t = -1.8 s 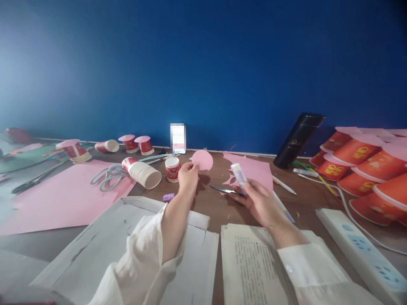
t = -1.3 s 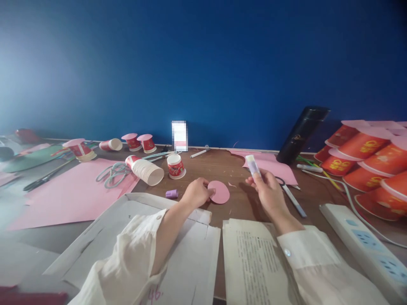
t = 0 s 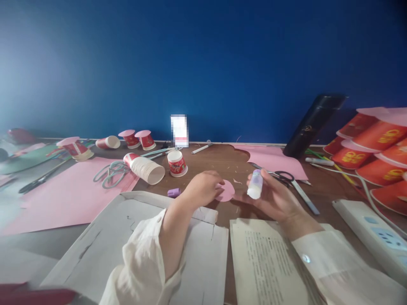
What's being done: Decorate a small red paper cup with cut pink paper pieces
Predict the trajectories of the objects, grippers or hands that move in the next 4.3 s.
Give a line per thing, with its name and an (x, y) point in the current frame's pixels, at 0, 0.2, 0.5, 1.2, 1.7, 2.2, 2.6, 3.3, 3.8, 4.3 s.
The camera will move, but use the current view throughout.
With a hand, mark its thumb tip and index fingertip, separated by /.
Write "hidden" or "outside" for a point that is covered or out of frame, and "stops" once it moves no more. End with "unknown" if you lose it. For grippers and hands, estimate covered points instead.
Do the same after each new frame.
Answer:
purple and white glue stick: (256, 184) (253, 191) (249, 190) (233, 187) (219, 183) (208, 189) (206, 192) (204, 190) (200, 195) (252, 174)
left hand: (220, 186)/(224, 186) (216, 190)/(221, 196) (217, 190)/(221, 196) (226, 182)/(218, 193) stops
right hand: (262, 168)/(257, 173) (258, 172)/(253, 177) (255, 170)/(251, 178) (248, 171)/(244, 178) (230, 180)/(234, 175) (224, 186)/(224, 178) (225, 185)/(226, 177) (221, 185)/(223, 175) (218, 189)/(219, 180) (281, 160)/(278, 168)

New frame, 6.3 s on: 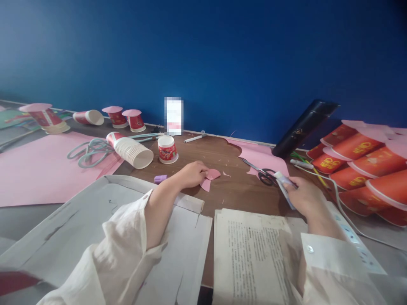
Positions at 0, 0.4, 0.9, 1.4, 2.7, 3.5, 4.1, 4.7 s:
pink paper circle: (209, 177) (210, 177) (210, 178) (225, 166) (232, 165) (232, 165) (232, 166) (236, 169)
left hand: (208, 171)/(207, 179) (206, 173)/(208, 181) (209, 172)/(211, 179) (221, 171)/(228, 167) (223, 167)/(222, 170) (224, 169)/(222, 173) (232, 173)/(225, 174) (233, 175)/(227, 180)
right hand: (283, 183)/(282, 180) (286, 188)/(283, 181) (284, 172)/(285, 161) (233, 165)/(230, 177) (233, 173)/(235, 180) (231, 172)/(232, 173) (231, 172)/(232, 176) (229, 172)/(230, 171)

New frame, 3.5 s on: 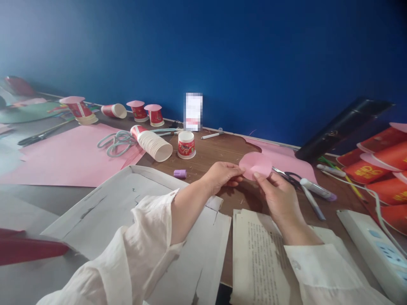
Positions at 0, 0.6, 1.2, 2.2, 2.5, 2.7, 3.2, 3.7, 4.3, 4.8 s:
pink paper circle: (255, 165) (255, 166) (259, 170) (258, 169) (258, 171) (258, 170) (257, 172) (263, 179) (260, 169) (259, 164)
left hand: (246, 168)/(244, 172) (255, 173)/(247, 174) (256, 176)/(249, 181) (253, 179)/(247, 183) (255, 179)/(248, 184) (252, 177)/(245, 182) (240, 165)/(248, 166) (251, 159)/(249, 170) (256, 170)/(247, 172) (255, 171)/(249, 170)
right hand: (254, 172)/(253, 173) (253, 172)/(253, 177) (251, 172)/(250, 172) (250, 171)/(250, 172) (251, 173)/(250, 172) (250, 173)/(249, 172) (272, 167)/(265, 165) (272, 175)/(269, 161) (268, 175)/(262, 163) (257, 174)/(255, 164)

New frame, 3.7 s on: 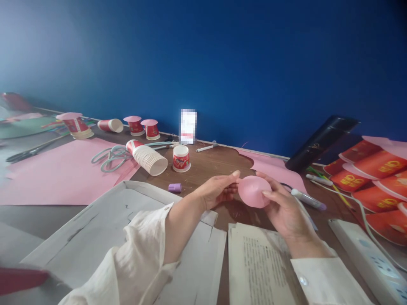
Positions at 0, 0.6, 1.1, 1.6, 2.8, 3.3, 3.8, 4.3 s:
pink paper circle: (254, 191) (251, 182) (250, 178) (247, 179) (266, 176) (256, 181) (253, 185) (253, 185)
purple and white glue stick: (308, 200) (308, 200) (308, 200) (308, 200) (308, 200) (308, 200) (300, 196) hidden
small red paper cup: (181, 158) (181, 158) (181, 158) (181, 158) (230, 176) (237, 185) stops
left hand: (242, 172)/(242, 182) (247, 184)/(240, 185) (246, 184)/(241, 182) (249, 189)/(240, 186) (237, 182)/(218, 152) (242, 191)/(230, 162) stops
right hand: (262, 188)/(259, 174) (258, 188)/(253, 176) (249, 187)/(246, 177) (247, 186)/(247, 175) (267, 184)/(268, 180) (253, 186)/(255, 183) (307, 195)/(314, 184) unknown

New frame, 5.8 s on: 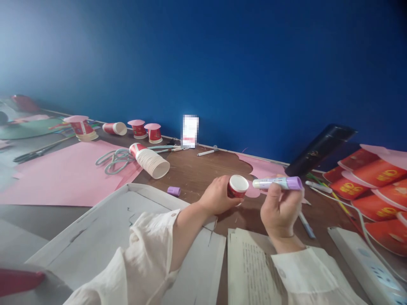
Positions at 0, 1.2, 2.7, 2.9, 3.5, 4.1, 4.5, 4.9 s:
purple and white glue stick: (277, 183) (267, 180) (267, 180) (273, 180) (270, 181) (270, 182) (266, 181) (272, 181)
left hand: (243, 199)/(235, 185) (243, 200)/(235, 186) (244, 204)/(234, 182) (243, 207)/(235, 175) (244, 204)/(235, 179) (243, 204)/(236, 184) stops
right hand: (270, 184)/(276, 177) (262, 182)/(265, 179) (267, 179)/(265, 175) (273, 178)/(271, 173) (270, 179)/(268, 178) (269, 180)/(269, 175) (266, 181)/(266, 174) (272, 178)/(270, 175)

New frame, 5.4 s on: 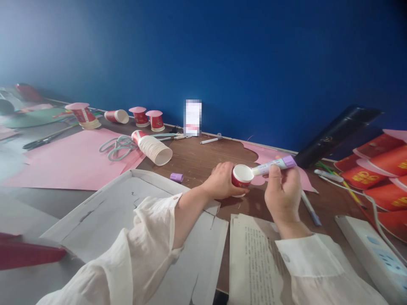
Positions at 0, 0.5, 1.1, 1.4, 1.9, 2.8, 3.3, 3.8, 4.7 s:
right hand: (273, 165)/(272, 162) (276, 164)/(272, 160) (282, 162)/(273, 160) (274, 163)/(268, 157) (275, 163)/(271, 158) (276, 160)/(267, 159) (270, 163)/(267, 158) stops

